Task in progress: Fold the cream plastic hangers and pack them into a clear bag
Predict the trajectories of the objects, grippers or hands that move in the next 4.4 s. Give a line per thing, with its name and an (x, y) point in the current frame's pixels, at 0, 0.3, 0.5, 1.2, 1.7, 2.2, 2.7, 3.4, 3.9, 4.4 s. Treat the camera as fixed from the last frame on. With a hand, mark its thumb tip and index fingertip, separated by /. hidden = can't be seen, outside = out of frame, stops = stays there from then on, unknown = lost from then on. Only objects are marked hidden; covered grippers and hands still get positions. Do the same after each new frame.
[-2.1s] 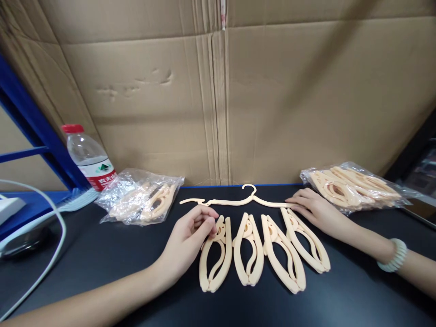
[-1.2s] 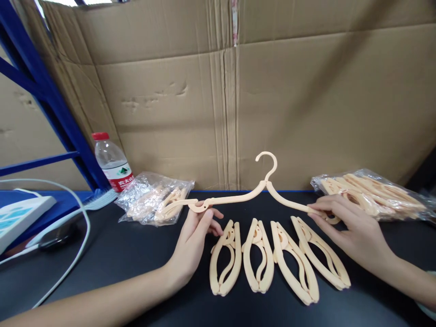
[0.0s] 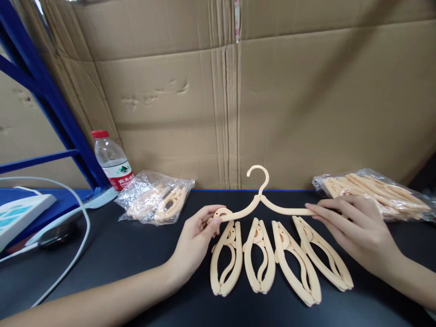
cream folding hanger: (260, 199) (261, 202) (263, 205) (260, 202) (279, 241) (268, 263) (269, 257) (268, 277) (206, 257) (200, 254)
left hand: (223, 215)/(227, 209) (223, 216)/(225, 211) (223, 216)/(226, 211) (220, 214)/(222, 209) (230, 218)/(229, 215) (246, 235)/(239, 226) (251, 248)/(240, 241) (250, 242)/(242, 227) (222, 220)/(220, 217) (213, 223)/(210, 224)
right hand: (324, 215)/(307, 206) (336, 212)/(313, 204) (338, 210)/(314, 205) (323, 216)/(308, 211) (329, 216)/(325, 196) (310, 289)/(285, 257) (305, 295)/(281, 252) outside/(275, 279) (313, 294)/(290, 267) (308, 274)/(293, 261)

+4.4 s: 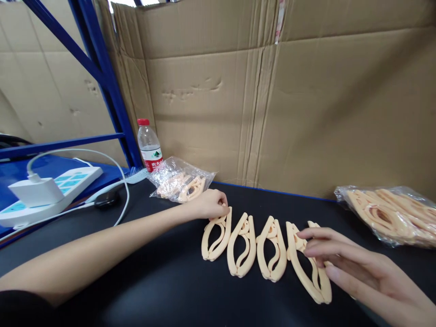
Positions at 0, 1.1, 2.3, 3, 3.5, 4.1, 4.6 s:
cream folding hanger: (217, 234) (229, 204) (233, 191) stops
cream folding hanger: (242, 245) (249, 214) (251, 196) stops
cream folding hanger: (271, 249) (271, 216) (269, 199) stops
cream folding hanger: (306, 262) (296, 225) (292, 204) stops
cream folding hanger: (317, 233) (322, 222) (314, 207) stops
left hand: (230, 211)/(226, 212) (254, 264)/(263, 223) (263, 275)/(273, 272) (262, 272)/(272, 271) (262, 271)/(270, 272) (245, 219)/(253, 211) (204, 179)/(206, 180)
right hand: (321, 269)/(306, 256) (293, 258)/(281, 221) (280, 266)/(275, 270) (283, 264)/(274, 271) (284, 266)/(270, 268) (284, 263)/(265, 260) (285, 260)/(268, 259)

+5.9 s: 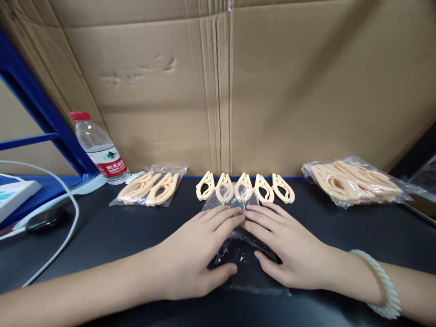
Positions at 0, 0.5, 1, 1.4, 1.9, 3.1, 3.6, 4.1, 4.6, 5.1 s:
cream folding hanger: (283, 189) (283, 189) (283, 189) (283, 189) (283, 189) (330, 276) (302, 258) (281, 243) (262, 231) (260, 236)
clear plastic bag: (240, 243) (246, 254) (244, 269) (247, 268) (244, 261) (245, 286) (248, 292) (242, 298) (235, 294) (244, 293)
left hand: (232, 268)/(248, 222) (232, 302)/(252, 232) (243, 303)/(256, 238) (238, 273)/(246, 278) (243, 284)/(249, 276) (239, 295)/(268, 278) (243, 297)/(268, 281) (243, 301)/(267, 280) (241, 305)/(274, 277) (242, 304)/(273, 283)

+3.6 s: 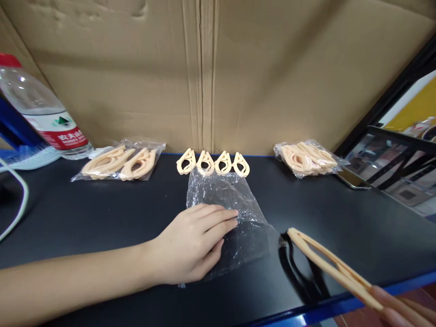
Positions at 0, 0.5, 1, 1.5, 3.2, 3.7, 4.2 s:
cream folding hanger: (240, 164) (240, 164) (240, 164) (240, 164) hidden hidden (249, 241)
cream folding hanger: (268, 211) (253, 203) (239, 196) stops

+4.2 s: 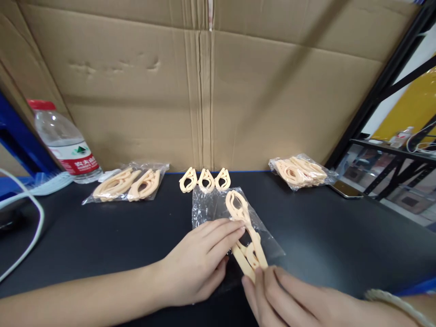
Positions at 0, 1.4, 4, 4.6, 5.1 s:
cream folding hanger: (223, 180) (223, 180) hidden (225, 209) (225, 208)
cream folding hanger: (249, 252) (247, 208) stops
clear plastic bag: (233, 234) (243, 239) (244, 241) (241, 232) (240, 232)
left hand: (222, 256)/(249, 233) (224, 262)/(252, 246) (212, 264)/(239, 240) (212, 266)/(239, 232) (220, 270)/(242, 239)
right hand: (259, 291)/(240, 276) (252, 175)/(256, 181) unknown

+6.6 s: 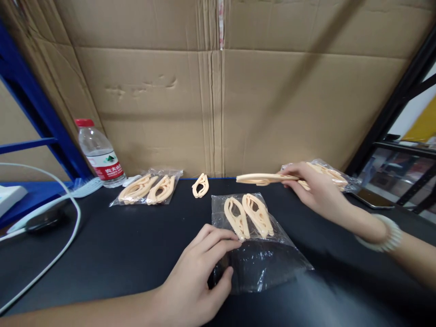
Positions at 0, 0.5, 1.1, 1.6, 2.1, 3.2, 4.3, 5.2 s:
cream folding hanger: (200, 186) (200, 186) (200, 186) (200, 186) (200, 186) (231, 187) (234, 190) (241, 199)
cream folding hanger: (267, 179) (257, 269) (234, 211) (236, 213) stops
left hand: (225, 268)/(248, 249) (225, 262)/(250, 240) (224, 266)/(248, 234) (224, 270)/(248, 235) (226, 271)/(251, 256) stops
right hand: (287, 179)/(280, 177) (272, 306)/(255, 300) (240, 242)/(235, 232) (244, 257)/(238, 250) (225, 172)/(213, 169) (244, 185)/(240, 181) (247, 196)/(243, 190) (257, 210)/(246, 206)

